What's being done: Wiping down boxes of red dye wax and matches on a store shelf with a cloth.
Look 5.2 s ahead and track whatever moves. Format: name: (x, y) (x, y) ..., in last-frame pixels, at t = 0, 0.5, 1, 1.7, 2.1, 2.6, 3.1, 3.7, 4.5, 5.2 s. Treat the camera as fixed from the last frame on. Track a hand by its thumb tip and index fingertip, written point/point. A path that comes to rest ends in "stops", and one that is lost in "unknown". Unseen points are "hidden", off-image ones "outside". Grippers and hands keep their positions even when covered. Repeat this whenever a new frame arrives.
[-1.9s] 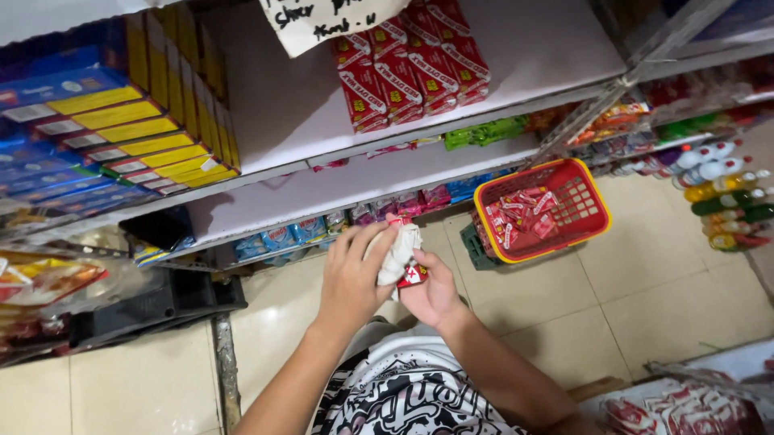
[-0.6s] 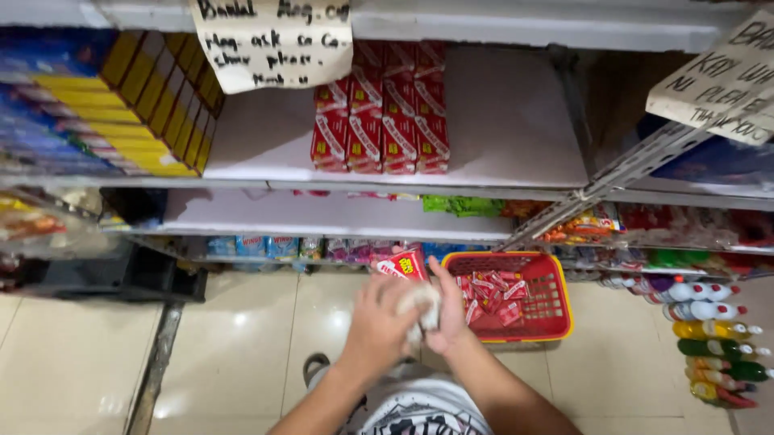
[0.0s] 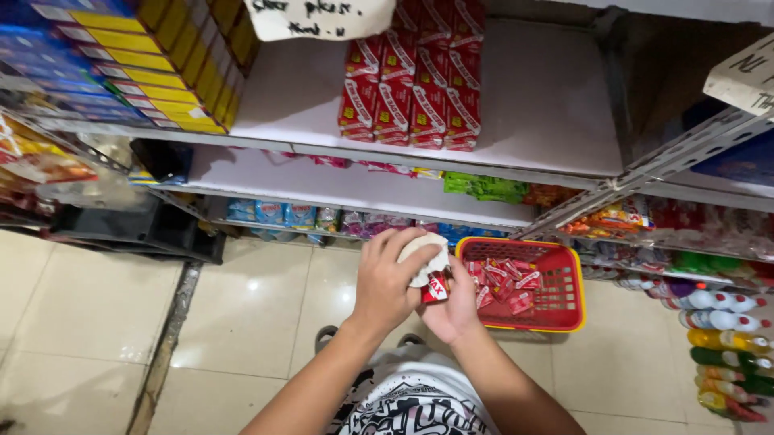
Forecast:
white cloth with green patch: (424, 256) (338, 265) (322, 289) (345, 270) (385, 254) (405, 247) (382, 239) (326, 240) (309, 228) (437, 269)
red dye wax box: (433, 280) (338, 236) (344, 243) (381, 239) (389, 230) (399, 217) (384, 210) (344, 211) (342, 271) (415, 234)
left hand: (416, 267)/(442, 249) (336, 274)/(350, 254) (321, 304)/(334, 287) (336, 286)/(358, 274) (372, 264)/(398, 253) (439, 294)/(426, 224) (416, 299)/(407, 221) (345, 299)/(350, 229) (318, 256)/(333, 225) (434, 283)/(442, 260)
right hand: (450, 249)/(424, 250) (373, 227)/(346, 206) (381, 230)/(361, 205) (437, 245)/(420, 225) (455, 233)/(435, 217) (453, 224)/(430, 214) (436, 227)/(414, 217) (370, 226)/(345, 209) (371, 241)/(349, 220) (446, 227)/(413, 206)

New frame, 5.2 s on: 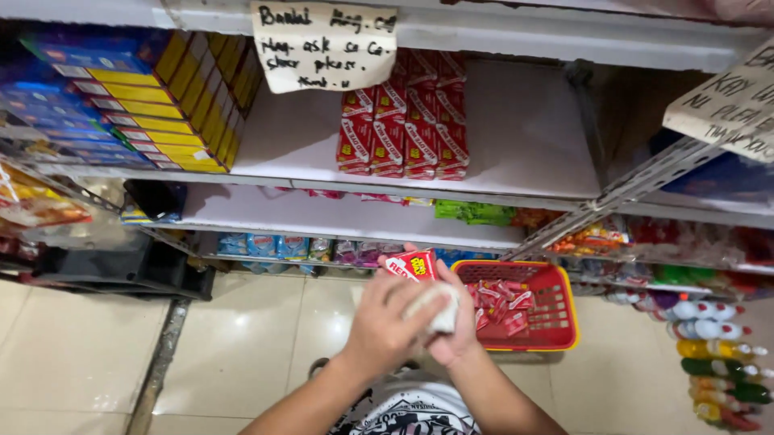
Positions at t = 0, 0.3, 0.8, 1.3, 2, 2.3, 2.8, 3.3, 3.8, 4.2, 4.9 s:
white cloth with green patch: (437, 306) (442, 288) (467, 290) (293, 278) (273, 311) (285, 273) (368, 274) (438, 292) (416, 310) (333, 294) (308, 286)
red dye wax box: (411, 271) (444, 326) (462, 327) (315, 319) (286, 270) (318, 313) (394, 269) (451, 273) (401, 272) (338, 257) (352, 273)
left hand: (434, 319)/(442, 297) (451, 307)/(454, 275) (466, 310)/(480, 278) (299, 295)/(298, 264) (273, 331)/(287, 297) (286, 293)/(301, 264) (370, 296)/(380, 264) (442, 300)/(439, 275) (423, 322)/(421, 295) (342, 308)/(338, 282) (310, 301)/(314, 272)
right hand: (441, 263)/(407, 244) (461, 291)/(434, 282) (487, 294)/(460, 280) (332, 287)/(309, 282) (310, 263)/(283, 254) (348, 284)/(329, 270) (416, 265)/(393, 256) (473, 261)/(447, 254) (428, 271)/(407, 262) (364, 260)/(332, 253) (375, 291)/(353, 269)

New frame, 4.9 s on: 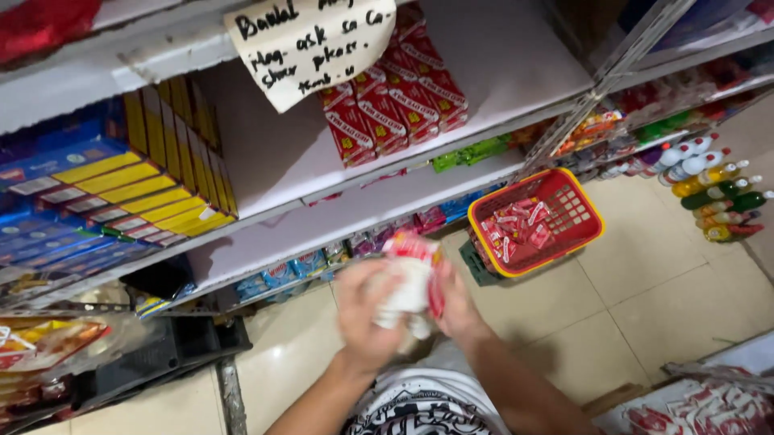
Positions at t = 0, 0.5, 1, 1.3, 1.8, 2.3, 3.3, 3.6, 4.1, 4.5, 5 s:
white cloth with green patch: (405, 291) (458, 251) (513, 236) (480, 238) (482, 288) (370, 325) (476, 318) (521, 328) (496, 304) (490, 269) (462, 278)
red dye wax box: (417, 260) (425, 221) (465, 222) (490, 247) (429, 245) (398, 269) (479, 234) (476, 264) (459, 247) (453, 213) (426, 57)
left hand: (415, 303)/(403, 275) (457, 263)/(465, 232) (513, 232)/(514, 219) (483, 238)/(479, 220) (493, 310)/(483, 279) (381, 334)/(375, 318) (463, 296)/(447, 269) (498, 283)/(470, 236) (499, 277)/(439, 219) (495, 254)/(431, 193) (460, 248)/(419, 205)
right hand: (451, 265)/(412, 256) (451, 253)/(430, 211) (495, 256)/(465, 211) (497, 242)/(459, 226) (459, 218)/(424, 234) (425, 249)/(388, 250) (515, 212)/(474, 202) (515, 300)/(482, 236) (488, 253)/(475, 231) (470, 250)/(463, 205) (422, 75)/(430, 49)

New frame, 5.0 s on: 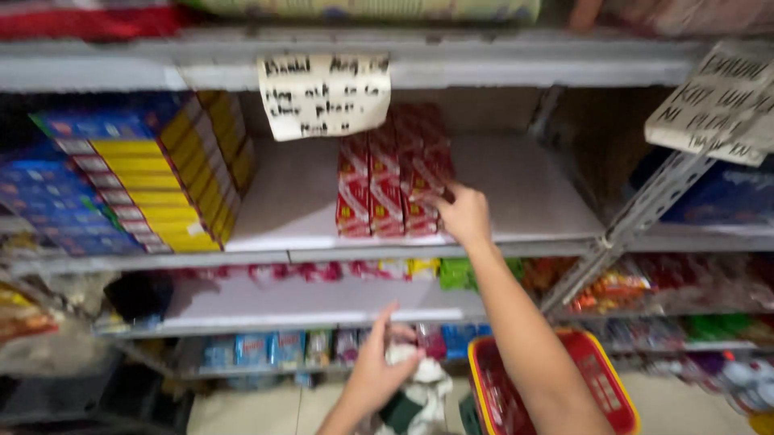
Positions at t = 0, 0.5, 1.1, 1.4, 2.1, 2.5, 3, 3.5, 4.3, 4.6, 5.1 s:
white cloth with green patch: (415, 389) (399, 363) (429, 420) outside (484, 413) outside (469, 371) (370, 376) (375, 364) (478, 362) (509, 337)
red dye wax box: (435, 187) (427, 175) (450, 175) stops
red dye wax box: hidden hidden hidden hidden (490, 380) (505, 379) (451, 410) (362, 343) (405, 353) (477, 333) (502, 340)
left hand: (420, 355)/(396, 304) (403, 361)/(398, 338) (412, 368)/(416, 368) (492, 398)/(483, 399) outside/(492, 426) outside (461, 388)/(469, 361) (358, 394)/(376, 363) (386, 378)/(366, 344) (499, 384)/(479, 326) (519, 345)/(499, 312)
right hand: (426, 198)/(439, 182) (408, 189)/(418, 171) (455, 376)/(448, 373) (477, 425)/(479, 431) (489, 374)/(519, 388) (494, 386)/(497, 398) (462, 397)/(447, 377) (383, 361)/(369, 331) (388, 377)/(405, 328) (482, 349)/(479, 323) (514, 329)/(490, 318)

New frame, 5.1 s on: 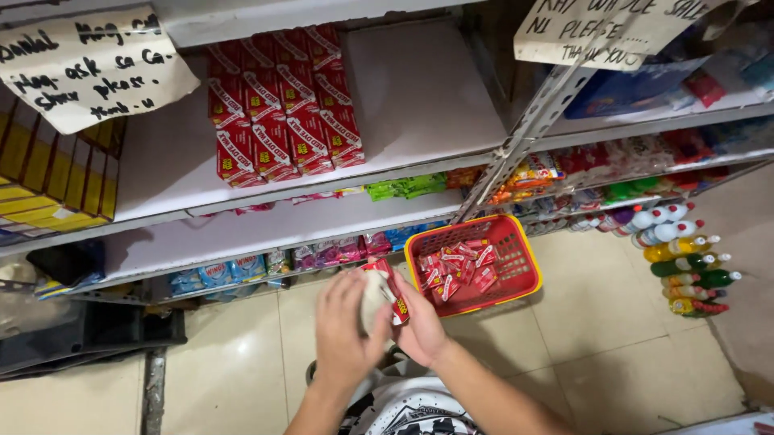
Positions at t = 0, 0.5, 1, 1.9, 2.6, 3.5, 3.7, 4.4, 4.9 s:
white cloth with green patch: (375, 302) (396, 306) (269, 315) (142, 346) (338, 332) (290, 301) (273, 318) (166, 323) (232, 309)
red dye wax box: (388, 291) (391, 277) (297, 304) (188, 337) (347, 285) (323, 290) (281, 281) (189, 316) (249, 310)
left hand: (388, 308)/(364, 278) (407, 325)/(388, 286) (291, 326)/(266, 289) (166, 356)/(141, 320) (355, 348)/(352, 308) (312, 311)/(291, 280) (296, 332)/(283, 297) (188, 332)/(181, 303) (249, 318)/(243, 289)
right hand: (400, 280)/(377, 270) (418, 275)/(386, 278) (306, 273)/(274, 279) (204, 320)/(176, 305) (378, 279)/(352, 276) (334, 264)/(306, 272) (309, 275)/(285, 286) (193, 308)/(196, 273) (250, 299)/(248, 268)

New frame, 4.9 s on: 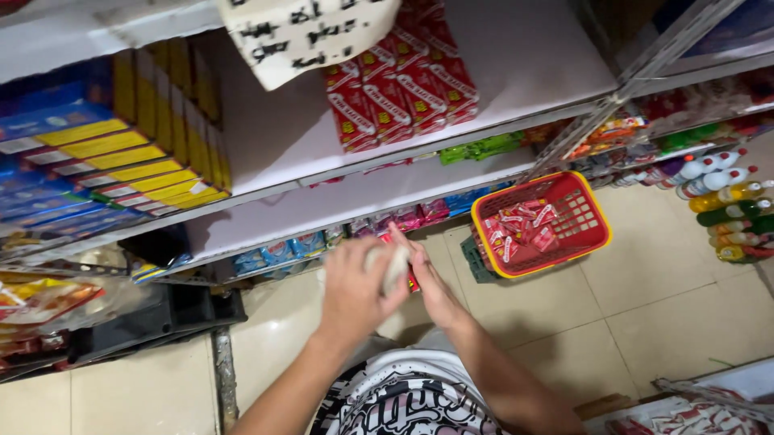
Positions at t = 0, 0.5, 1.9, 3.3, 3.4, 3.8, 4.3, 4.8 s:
white cloth with green patch: (389, 266) (474, 235) (331, 278) (441, 253) (432, 244) (449, 257) (414, 274) (353, 270)
red dye wax box: (406, 266) (487, 234) (367, 269) (419, 225) (453, 248) (428, 227) (407, 231) (395, 280)
left hand: (406, 273)/(398, 245) (484, 237)/(472, 213) (349, 282)/(335, 256) (454, 268)/(447, 236) (442, 242)/(423, 216) (463, 258)/(455, 234) (427, 270)/(402, 241) (368, 276)/(369, 238)
right hand: (417, 253)/(389, 225) (513, 214)/(462, 203) (382, 258)/(373, 236) (463, 215)/(430, 220) (466, 211)/(424, 216) (474, 216)/(419, 212) (454, 223)/(403, 206) (389, 304)/(382, 234)

